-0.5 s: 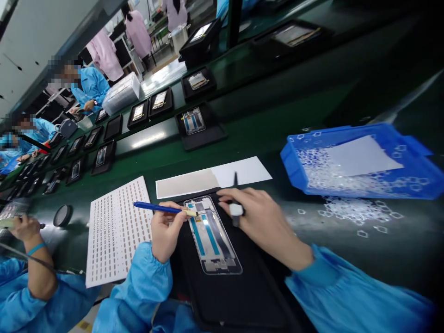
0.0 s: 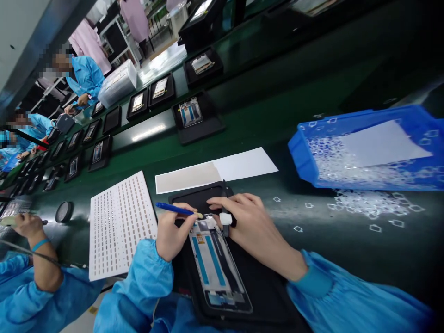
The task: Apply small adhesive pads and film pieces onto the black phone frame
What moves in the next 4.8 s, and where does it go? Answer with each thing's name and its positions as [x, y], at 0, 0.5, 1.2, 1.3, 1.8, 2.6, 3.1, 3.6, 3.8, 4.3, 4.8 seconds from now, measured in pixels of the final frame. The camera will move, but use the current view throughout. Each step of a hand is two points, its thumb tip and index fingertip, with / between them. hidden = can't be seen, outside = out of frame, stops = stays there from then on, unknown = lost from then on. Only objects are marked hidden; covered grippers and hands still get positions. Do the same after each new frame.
blue pen-shaped applicator tool: [178, 210] [188, 213] [190, 227] [211, 240] [207, 234] [212, 182] [183, 175] [206, 201] [207, 202] [208, 203] [215, 208]
black tweezers with white wrap: [225, 216] [229, 219] [244, 212] [269, 200] [292, 176] [242, 158] [252, 202] [235, 215] [235, 215] [236, 216] [235, 219]
left hand: [195, 213]/[194, 212] [201, 216]/[201, 214] [182, 216]/[191, 219] [192, 224]/[201, 219] [192, 211]/[204, 204] [198, 180]/[214, 175] [194, 180]/[197, 180] [202, 211]/[202, 215] [203, 212]/[202, 216] [204, 214]/[203, 217] [205, 215]/[204, 214]
right hand: [224, 213]/[207, 204] [223, 211]/[211, 209] [228, 203]/[224, 196] [246, 192]/[244, 183] [263, 168]/[258, 171] [227, 159]/[233, 162] [232, 193]/[244, 201] [218, 209]/[229, 222] [218, 209]/[228, 222] stops

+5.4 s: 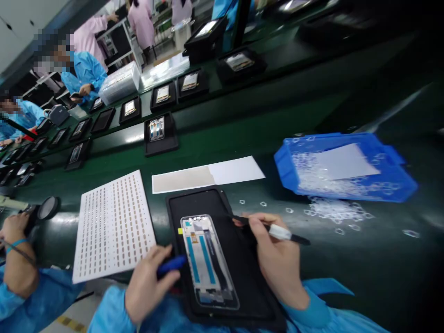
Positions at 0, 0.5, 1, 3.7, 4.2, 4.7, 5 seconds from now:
blue pen-shaped applicator tool: [171, 265] [136, 192] [116, 149] [89, 244] [150, 222] [155, 210] [165, 193]
black tweezers with white wrap: [274, 230] [261, 206] [269, 211] hidden [214, 208] [220, 205] [234, 205]
black tray with phone frame: [207, 262] [144, 185] [110, 144] [57, 160] stops
right hand: [249, 215]/[248, 220] [245, 193]/[230, 182] [268, 209]/[249, 193] unknown

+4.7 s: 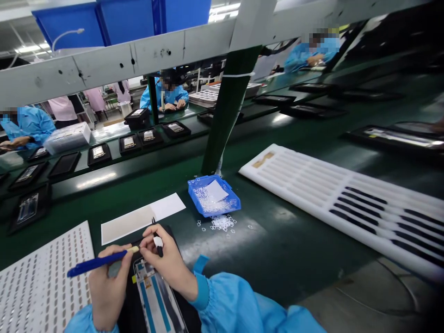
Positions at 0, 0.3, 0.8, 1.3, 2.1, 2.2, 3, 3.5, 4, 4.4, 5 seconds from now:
blue pen-shaped applicator tool: [101, 262] [112, 240] [125, 255] [135, 255] [115, 255] [97, 271] [158, 283] [155, 227] [158, 228] [156, 226] [153, 243]
black tweezers with white wrap: [157, 240] [165, 237] [188, 242] [167, 253] [167, 254] [166, 254] [165, 250] [179, 207] [168, 204] [174, 204] [170, 249]
left hand: [127, 251]/[121, 249] [129, 240]/[120, 241] [139, 255]/[136, 253] [145, 256]/[145, 254] [132, 253]/[133, 253] [122, 257]/[128, 257] [128, 270]/[148, 260] [142, 222]/[149, 216] [142, 227]/[154, 220] [142, 227]/[152, 219] [149, 254]/[150, 258]
right hand: [142, 249]/[144, 238] [152, 241]/[153, 237] [186, 235]/[176, 232] [159, 249]/[153, 247] [159, 251]/[153, 248] [159, 251]/[153, 249] [162, 247]/[154, 240] [170, 204]/[170, 206] [159, 206]/[164, 206] [162, 203]/[170, 207] [155, 247]/[165, 254]

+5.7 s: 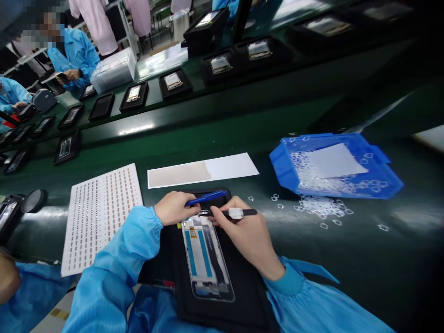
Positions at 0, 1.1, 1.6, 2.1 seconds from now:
blue pen-shaped applicator tool: [205, 199] [164, 215] [135, 176] [113, 146]
black tweezers with white wrap: [232, 213] [274, 224] [289, 212] [288, 278]
black tray with phone frame: [205, 256] [207, 246] [164, 171] [140, 128]
left hand: [198, 209]/[197, 211] [173, 221]/[171, 208] unknown
right hand: [213, 206]/[223, 217] [251, 210]/[245, 216] [287, 195]/[245, 182] [301, 276]/[265, 243]

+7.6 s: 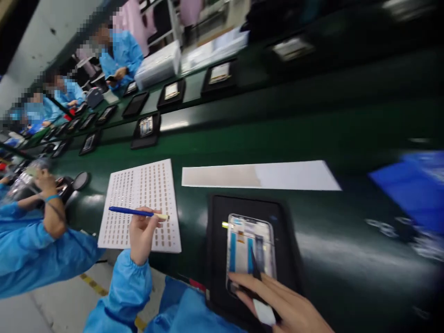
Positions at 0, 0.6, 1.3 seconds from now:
blue pen-shaped applicator tool: [137, 213] [202, 214] [202, 210]
black tweezers with white wrap: [262, 305] [294, 251] [295, 247]
black tray with phone frame: [250, 257] [269, 267] [269, 267]
left hand: [157, 214]/[150, 213] [233, 222]/[218, 218] [234, 218]/[217, 214]
right hand: [250, 287]/[234, 274] [257, 232]/[260, 225] [262, 232]/[266, 224]

